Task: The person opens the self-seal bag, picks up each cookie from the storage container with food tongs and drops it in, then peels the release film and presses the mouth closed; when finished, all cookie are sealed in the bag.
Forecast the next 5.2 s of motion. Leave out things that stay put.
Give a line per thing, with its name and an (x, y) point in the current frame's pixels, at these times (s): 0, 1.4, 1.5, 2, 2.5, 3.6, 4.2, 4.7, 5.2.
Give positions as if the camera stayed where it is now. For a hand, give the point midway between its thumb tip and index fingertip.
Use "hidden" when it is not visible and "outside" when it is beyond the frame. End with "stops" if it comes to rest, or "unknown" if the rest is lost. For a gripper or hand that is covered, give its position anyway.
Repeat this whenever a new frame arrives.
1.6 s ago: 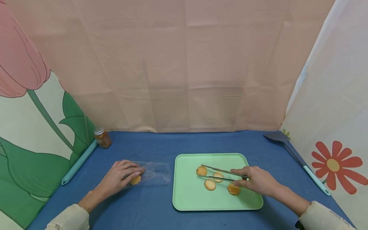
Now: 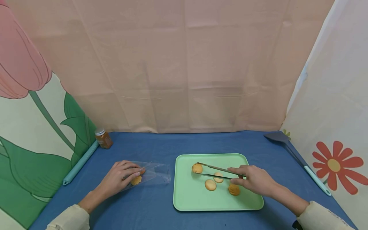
metal food tongs: (220, 172) (193, 175) (192, 175) (184, 176) (173, 179) (156, 178) (154, 178) (161, 177) (185, 175)
chocolate chip cookie: (197, 169) (170, 174) (169, 174) (161, 177) (151, 181) hidden hidden hidden hidden
right hand: (225, 176) (199, 177) (198, 177) (189, 178) (179, 180) (160, 179) (159, 178) (167, 178) (191, 178)

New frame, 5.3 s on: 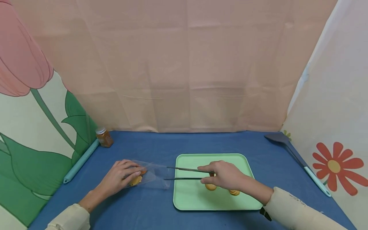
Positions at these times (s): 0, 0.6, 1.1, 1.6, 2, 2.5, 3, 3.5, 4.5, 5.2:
metal food tongs: (191, 174) (222, 180) (234, 187) (235, 188) (236, 188) (235, 188) (230, 184) (214, 178) (190, 179) (176, 177)
plain round cookie: (211, 187) (211, 187) (211, 187) (211, 187) (211, 184) (210, 183) (204, 180) (189, 174) (165, 179) (153, 178)
right hand: (197, 176) (228, 183) (240, 190) (241, 191) (242, 192) (241, 191) (236, 187) (220, 180) (195, 181) (182, 179)

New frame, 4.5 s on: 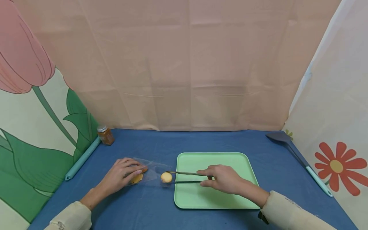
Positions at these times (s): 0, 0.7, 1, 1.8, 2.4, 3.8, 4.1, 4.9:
metal food tongs: (191, 178) (177, 176) (170, 176) (157, 175) (156, 175) (165, 176) (179, 174) (210, 173)
plain round cookie: (166, 178) (154, 176) (148, 176) hidden hidden hidden hidden hidden
right hand: (196, 179) (183, 177) (176, 177) (162, 177) (160, 176) (172, 178) (186, 177) (217, 176)

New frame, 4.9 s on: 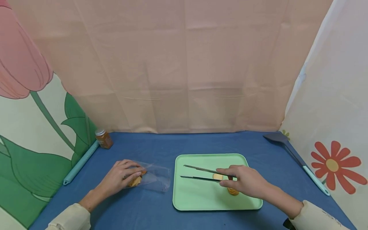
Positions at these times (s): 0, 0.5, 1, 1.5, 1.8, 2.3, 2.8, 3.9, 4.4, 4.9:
metal food tongs: (208, 174) (225, 177) (238, 180) (241, 182) (242, 182) (242, 182) (242, 182) (223, 176) (205, 178) (193, 180)
plain round cookie: (218, 177) (218, 177) (218, 177) (218, 177) (218, 177) (218, 177) (217, 176) (197, 171) (180, 176) (167, 180)
right hand: (215, 177) (231, 180) (243, 184) (246, 187) (247, 188) (248, 188) (247, 187) (229, 179) (212, 180) (198, 182)

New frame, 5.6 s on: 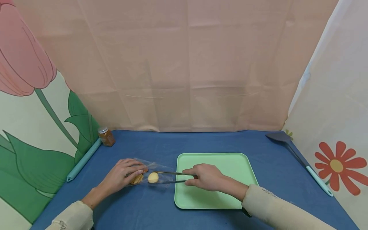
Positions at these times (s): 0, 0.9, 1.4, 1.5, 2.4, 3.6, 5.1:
metal food tongs: (176, 178) (170, 178) (164, 175) (162, 174) (159, 171) (201, 171) (261, 188)
plain round cookie: (153, 178) (150, 178) (145, 174) (143, 173) hidden hidden hidden
right hand: (181, 179) (177, 178) (171, 177) (169, 176) (164, 173) (206, 175) (265, 191)

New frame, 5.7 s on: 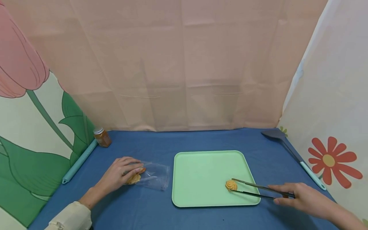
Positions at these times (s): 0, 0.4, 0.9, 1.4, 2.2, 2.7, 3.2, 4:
metal food tongs: (263, 191) (262, 191) (261, 191) (257, 188) (237, 178) (225, 175) (209, 176) (194, 176)
swirled butter cookie: (231, 185) (231, 185) (230, 184) (226, 181) (208, 173) (197, 171) (183, 174) (167, 178)
right hand: (268, 195) (266, 195) (266, 195) (261, 191) (243, 180) (232, 177) (216, 177) (199, 178)

